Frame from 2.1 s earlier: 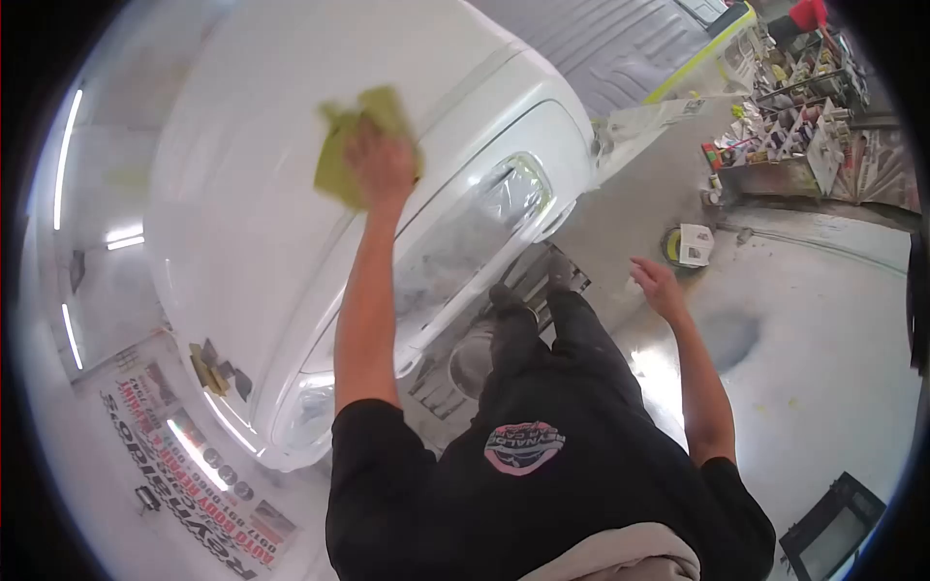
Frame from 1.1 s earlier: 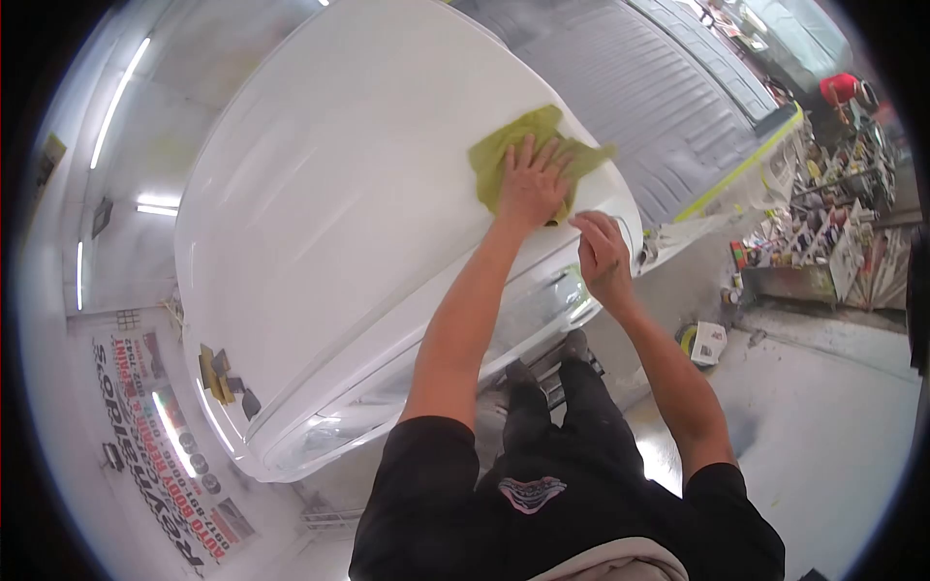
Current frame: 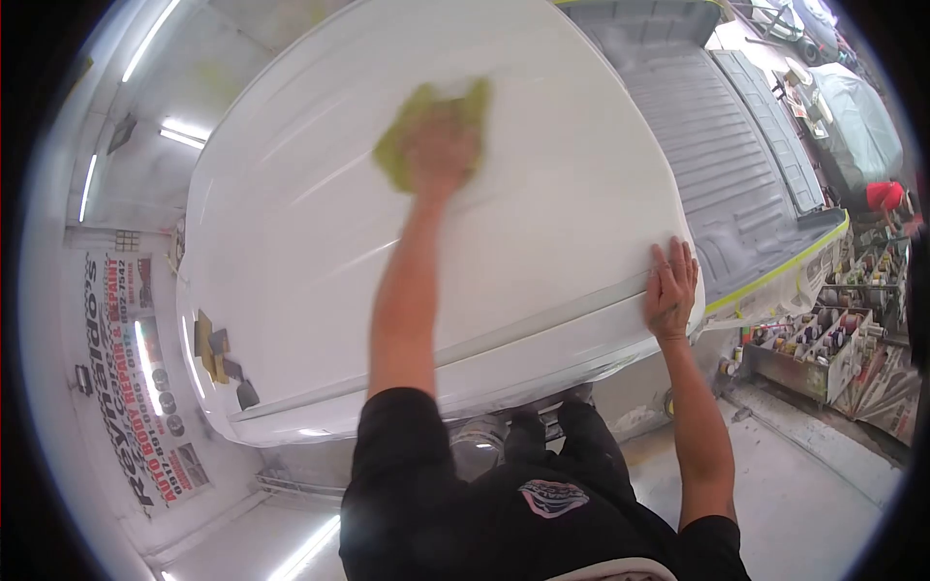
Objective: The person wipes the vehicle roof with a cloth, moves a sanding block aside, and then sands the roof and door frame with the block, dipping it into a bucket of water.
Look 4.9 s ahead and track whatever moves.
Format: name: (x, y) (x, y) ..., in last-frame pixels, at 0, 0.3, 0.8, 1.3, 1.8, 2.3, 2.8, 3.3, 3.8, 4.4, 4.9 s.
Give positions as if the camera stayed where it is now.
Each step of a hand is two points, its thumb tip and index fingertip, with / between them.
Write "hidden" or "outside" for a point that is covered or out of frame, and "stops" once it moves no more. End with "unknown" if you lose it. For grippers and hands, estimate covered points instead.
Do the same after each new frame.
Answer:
yellow-green cloth: (433, 134) (321, 177) (489, 85) (310, 127) (489, 30) (324, 119) (487, 23) (577, 45) (654, 153) (650, 138) (697, 236)
left hand: (474, 129)/(450, 106) (345, 159)/(329, 151) (520, 83)/(508, 62) (331, 108)/(311, 104) (517, 35)/(505, 31) (337, 113)/(339, 105) (521, 19)/(504, 4) (601, 52)/(593, 48) (671, 174)/(669, 163) (668, 170)/(647, 161) (704, 260)/(708, 248)
right hand: (657, 274)/(657, 246) (653, 275)/(658, 247) (658, 272)/(657, 244) (654, 273)/(658, 242) (654, 273)/(657, 245) (656, 273)/(658, 246) (654, 280)/(656, 250) (661, 279)/(664, 252) (667, 292)/(677, 272) (669, 295)/(677, 282) (655, 304)/(659, 295)

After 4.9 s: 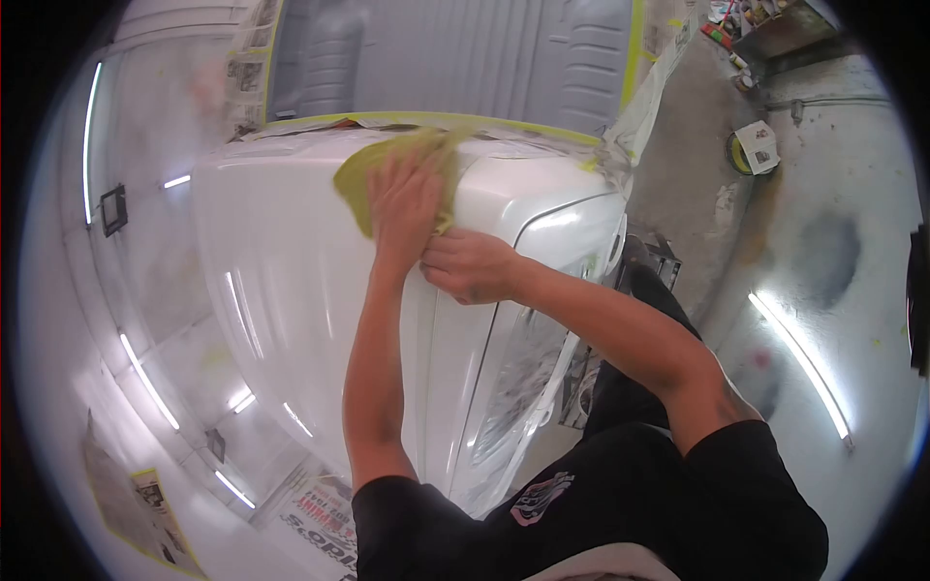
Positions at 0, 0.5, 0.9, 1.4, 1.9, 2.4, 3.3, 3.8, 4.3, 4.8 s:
yellow-green cloth: (400, 180) (370, 415) (377, 360) (391, 483) (328, 394) (341, 444) (299, 412) (313, 431) (320, 445) (255, 305)
left hand: (435, 180)/(437, 151) (380, 396)/(362, 392) (398, 349)/(371, 336) (386, 466)/(376, 472) (325, 392)/(315, 381) (341, 427)/(333, 430) (293, 400)/(291, 402) (312, 424)/(308, 421) (308, 434)/(307, 440) (252, 302)/(247, 291)
right hand: (446, 279)/(437, 270) (426, 263)/(397, 255) (417, 251)/(385, 254) (399, 378)/(374, 368) (401, 374)/(375, 368) (397, 377)/(372, 365) (397, 377)/(372, 362) (406, 403)/(381, 387) (410, 418)/(388, 394) (419, 413)/(392, 396)

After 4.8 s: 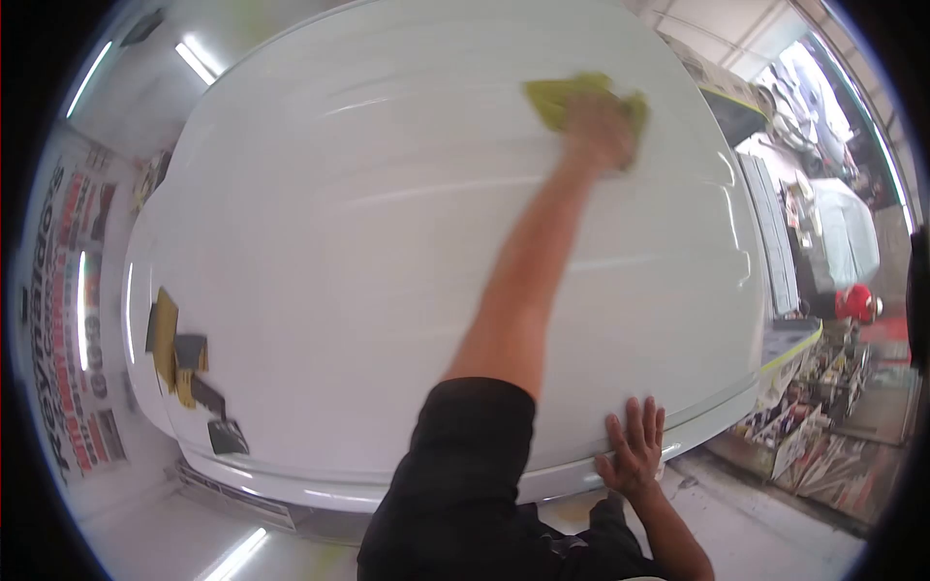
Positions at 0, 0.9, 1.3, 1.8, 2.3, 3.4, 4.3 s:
yellow-green cloth: (590, 116) (587, 211) (224, 295) (335, 394) (259, 383) (363, 483) (347, 489)
left hand: (622, 128)/(617, 112) (624, 233)/(620, 206) (248, 286)/(226, 268) (362, 411)/(349, 379) (291, 387)/(264, 356) (401, 504)/(388, 482) (389, 478)/(357, 467)
right hand: (598, 453)/(611, 414) (603, 452)/(613, 416) (605, 446)/(611, 413) (606, 447)/(611, 415) (607, 443)/(613, 412) (604, 439)/(609, 413) (617, 454)/(633, 426)

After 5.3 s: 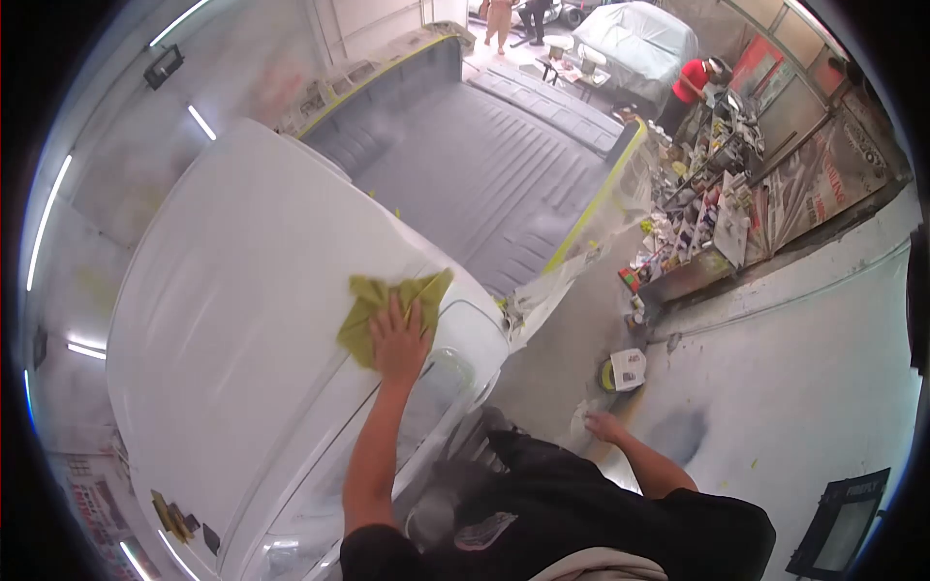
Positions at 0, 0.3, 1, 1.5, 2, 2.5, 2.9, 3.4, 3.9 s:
yellow-green cloth: (391, 315) (423, 311) (261, 510) (288, 465) (249, 539) (316, 528) (277, 516) (309, 524) (344, 525)
left hand: (427, 330)/(414, 300) (439, 341)/(451, 320) (277, 517)/(261, 513) (296, 467)/(276, 462) (246, 537)/(243, 546) (301, 532)/(306, 532) (276, 528)/(278, 530) (300, 526)/(301, 527) (335, 536)/(336, 529)
right hand: (587, 427)/(587, 418) (578, 395)/(574, 382) (524, 371)/(517, 359) (520, 408)/(513, 399) (493, 447)/(490, 434) (462, 457)/(458, 441) (474, 453)/(471, 440) (448, 492)/(445, 476) (436, 493)/(437, 480)

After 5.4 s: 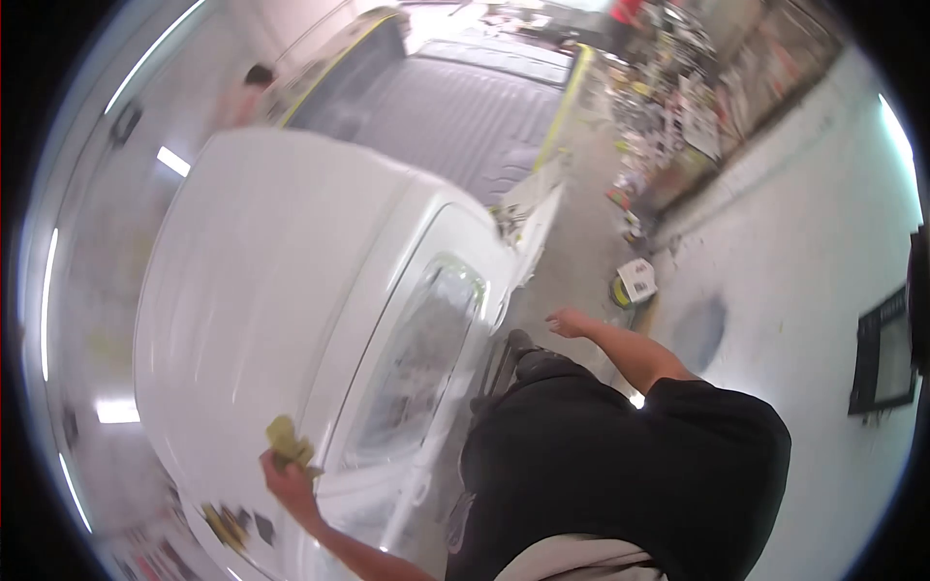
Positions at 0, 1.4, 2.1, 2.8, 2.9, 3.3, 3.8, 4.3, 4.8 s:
yellow-green cloth: (291, 446) (277, 389) stops
left hand: (287, 467)/(274, 448) (474, 421)/(477, 415) (478, 380)/(477, 380) outside/(788, 533) outside/(791, 563) (743, 577)/(781, 514) (538, 373)/(532, 339) (321, 352)/(302, 344) (313, 356)/(292, 353)
right hand: (549, 331)/(546, 321) (596, 350)/(598, 355) (592, 351)/(589, 352) (612, 385)/(609, 377) (618, 390)/(614, 382) (636, 411)/(628, 397) (638, 430)/(630, 419) (636, 435)/(623, 425) (647, 454)/(633, 439)

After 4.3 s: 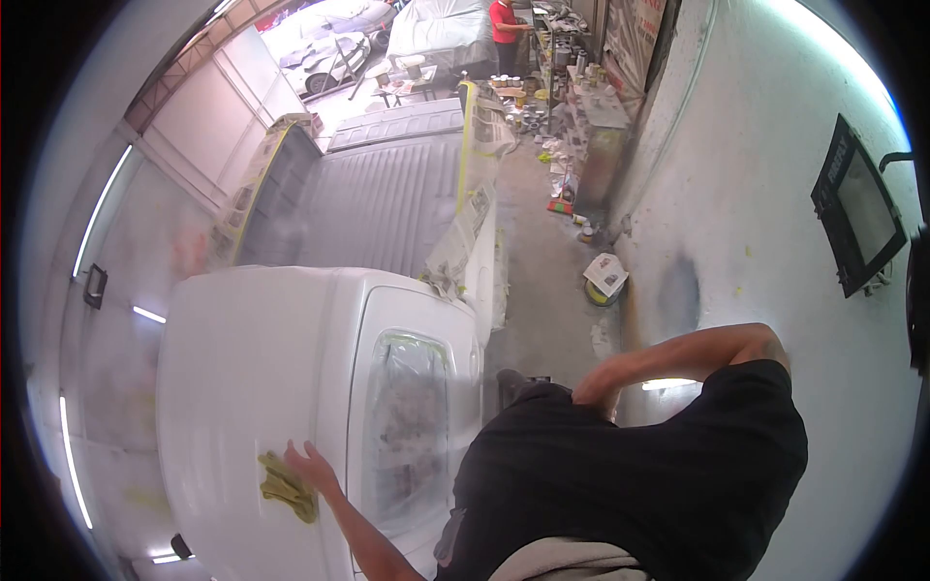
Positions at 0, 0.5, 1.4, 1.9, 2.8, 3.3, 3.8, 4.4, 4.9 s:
right hand: (608, 428)/(594, 424) (623, 443)/(607, 434) (600, 365)/(584, 365) (581, 347)/(581, 355) (599, 374)/(603, 372) (612, 385)/(603, 386) (612, 422)/(597, 417) (605, 418)/(594, 404) (623, 454)/(609, 443)

